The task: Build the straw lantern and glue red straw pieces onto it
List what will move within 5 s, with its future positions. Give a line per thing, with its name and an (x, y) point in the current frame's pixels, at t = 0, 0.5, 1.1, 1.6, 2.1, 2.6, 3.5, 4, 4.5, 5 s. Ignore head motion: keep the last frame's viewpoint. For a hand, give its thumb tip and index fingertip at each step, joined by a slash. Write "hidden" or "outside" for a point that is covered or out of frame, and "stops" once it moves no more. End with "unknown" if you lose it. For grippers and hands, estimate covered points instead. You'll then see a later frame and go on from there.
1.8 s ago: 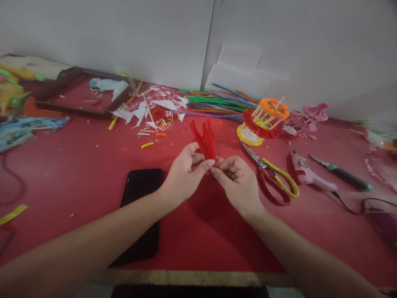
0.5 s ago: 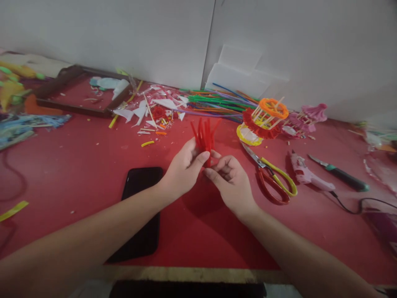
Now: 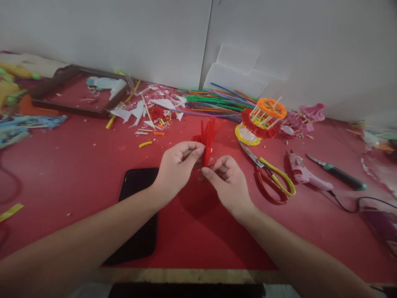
bundle of red fuzzy straws: (208, 142) (211, 145) (208, 147) (210, 148) (213, 148) (214, 149) (213, 164) (214, 167) (221, 171) (222, 175)
red and yellow handled scissors: (262, 167) (262, 167) (262, 167) (262, 167) (262, 167) (262, 167) (263, 166) (279, 184) (272, 197) (265, 212)
left hand: (204, 148)/(203, 151) (208, 157)/(207, 154) (210, 158)/(211, 133) (210, 153)/(202, 154) (210, 160)/(203, 153) (215, 163)/(213, 151) (216, 174)/(221, 159) (217, 180)/(221, 164) (221, 191)/(227, 172) (221, 195)/(228, 178)
right hand: (204, 168)/(217, 170) (202, 173)/(214, 174) (209, 172)/(221, 170) (205, 176)/(217, 174) (203, 172)/(217, 171) (205, 172)/(218, 173) (287, 191)/(288, 194) (276, 209)/(285, 211) unknown

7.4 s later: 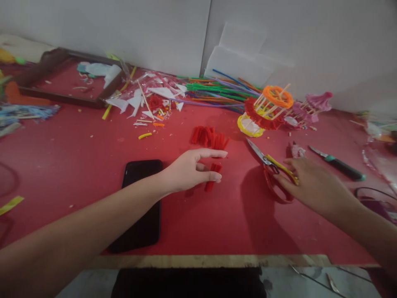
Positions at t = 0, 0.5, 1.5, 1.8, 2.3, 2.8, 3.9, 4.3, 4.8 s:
bundle of red fuzzy straws: (216, 166) (227, 167) (223, 168) (222, 168) (222, 171) (222, 171) (228, 167) stops
left hand: (222, 179)/(224, 156) (223, 210)/(237, 187) (221, 161)/(215, 148) (222, 164)/(217, 153) (222, 163)/(217, 153) (222, 163)/(216, 155) (207, 154)/(209, 147) (204, 149)/(210, 138) (204, 141)/(203, 138)
right hand: (272, 173)/(281, 175) (221, 175)/(217, 170) (221, 166)/(222, 167) (216, 168)/(222, 168) (216, 170)/(220, 173) (217, 169)/(221, 172) (220, 165)/(223, 161) (221, 167)/(225, 159) (221, 169)/(226, 157)

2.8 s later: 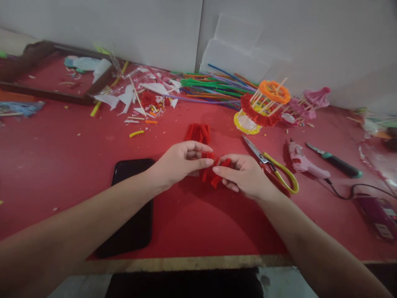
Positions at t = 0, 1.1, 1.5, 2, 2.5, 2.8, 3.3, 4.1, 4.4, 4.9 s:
bundle of red fuzzy straws: (217, 171) (224, 166) (225, 165) (225, 166) (225, 166) (223, 165) (220, 164) (222, 166) (220, 166) (220, 158)
left hand: (217, 162)/(211, 153) (202, 153)/(205, 146) (199, 148)/(205, 136) (199, 140)/(197, 136) (208, 144)/(205, 141) (210, 151)/(212, 146) (216, 160)/(209, 145) (216, 172)/(216, 158) (215, 174)/(214, 164) (216, 168)/(210, 155)
right hand: (211, 168)/(216, 171) (215, 164)/(218, 160) (216, 166)/(221, 157) (216, 168)/(221, 156) (214, 171)/(223, 151) (212, 170)/(222, 150) (208, 171)/(215, 145) (214, 167)/(220, 143) (212, 169)/(219, 147) (213, 162)/(220, 150)

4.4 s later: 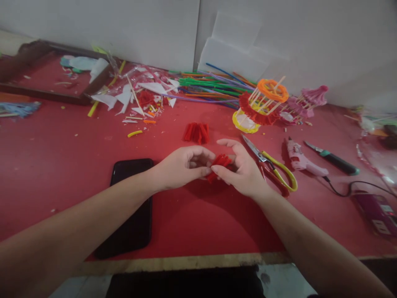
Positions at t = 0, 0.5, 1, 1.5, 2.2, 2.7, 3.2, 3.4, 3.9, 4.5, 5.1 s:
bundle of red fuzzy straws: (219, 165) (219, 157) (228, 182) stops
pile of short red straw pieces: (196, 132) (196, 132) (196, 132) (196, 132) (196, 132) (196, 132) (196, 132) (196, 132) (196, 132) (194, 132) (216, 123)
short red straw piece: hidden hidden (208, 148) (212, 161) (212, 162) (207, 155) hidden hidden hidden (171, 113) (177, 120)
short red straw piece: hidden hidden hidden hidden hidden (218, 174) (220, 156) (221, 156) (219, 161) (181, 121) (186, 124)
left hand: (214, 173)/(213, 163) (215, 167)/(209, 155) (212, 157)/(205, 149) (218, 170)/(212, 164) (220, 170)/(214, 165) (221, 183)/(216, 172) (214, 159)/(214, 156) (212, 157)/(217, 157) (210, 164)/(214, 165) (173, 118)/(176, 122) (178, 124)/(179, 127)
right hand: (211, 168)/(218, 146) (212, 161)/(219, 150) (221, 176)/(224, 162) (207, 182)/(214, 146) (217, 171)/(218, 145) (220, 172)/(223, 170) (226, 156)/(230, 155) (228, 156)/(230, 154) (225, 160)/(224, 160) (186, 178)/(189, 144) (207, 135)/(207, 123)

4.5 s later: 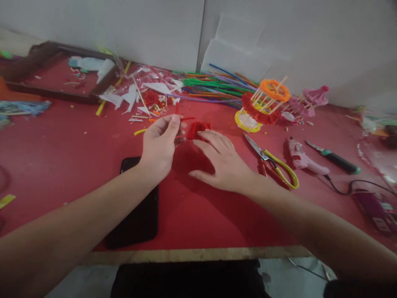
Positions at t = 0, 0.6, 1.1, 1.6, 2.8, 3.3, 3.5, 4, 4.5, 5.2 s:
pile of short red straw pieces: (198, 130) (219, 122) (223, 124) stops
short red straw piece: (177, 112) (182, 118) hidden hidden hidden hidden hidden hidden hidden (188, 130)
short red straw piece: (187, 119) (191, 122) (215, 138) (222, 154) (228, 153) (225, 153) (227, 151) (221, 164) hidden hidden
left hand: (178, 116)/(182, 120) (183, 123)/(184, 125) (211, 138)/(207, 145) (226, 164)/(218, 170) (220, 159)/(218, 164) (217, 160)/(215, 165) (214, 160)/(218, 160) (225, 164)/(221, 172) (227, 173)/(220, 175) (193, 135)/(187, 139)
right hand: (190, 174)/(193, 142) (211, 133)/(210, 122) (213, 141)/(214, 141) (221, 156)/(219, 149) (238, 148)/(236, 148) (234, 146)/(232, 148) (237, 143)/(235, 146) (222, 158)/(222, 162) (217, 166)/(213, 166) (277, 175)/(285, 173)

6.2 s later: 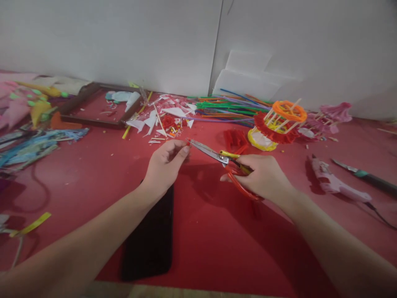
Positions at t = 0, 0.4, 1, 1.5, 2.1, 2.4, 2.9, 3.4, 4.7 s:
red and yellow handled scissors: (228, 161) (228, 162) (265, 154) (287, 164) (293, 176) (299, 181) stops
short red straw piece: (188, 144) (188, 146) (193, 148) (206, 156) (222, 165) (225, 164) (218, 156) (223, 160) (229, 166)
short red straw piece: hidden hidden hidden hidden hidden hidden (229, 162) (234, 168) (240, 179)
left hand: (192, 147)/(188, 150) (189, 149)/(188, 151) (198, 147)/(196, 149) (231, 154)/(229, 151) (226, 163)/(223, 165) (236, 172)/(226, 169) (224, 160)/(219, 165) (235, 171)/(221, 167) (239, 181)/(221, 171)
right hand: (222, 174)/(241, 177) (222, 176)/(235, 174) (253, 163)/(271, 173) (270, 167)/(295, 180) (301, 186)/(296, 181) (258, 200)/(254, 202) (241, 164)/(235, 161) (239, 171)/(234, 167) (247, 177)/(253, 178)

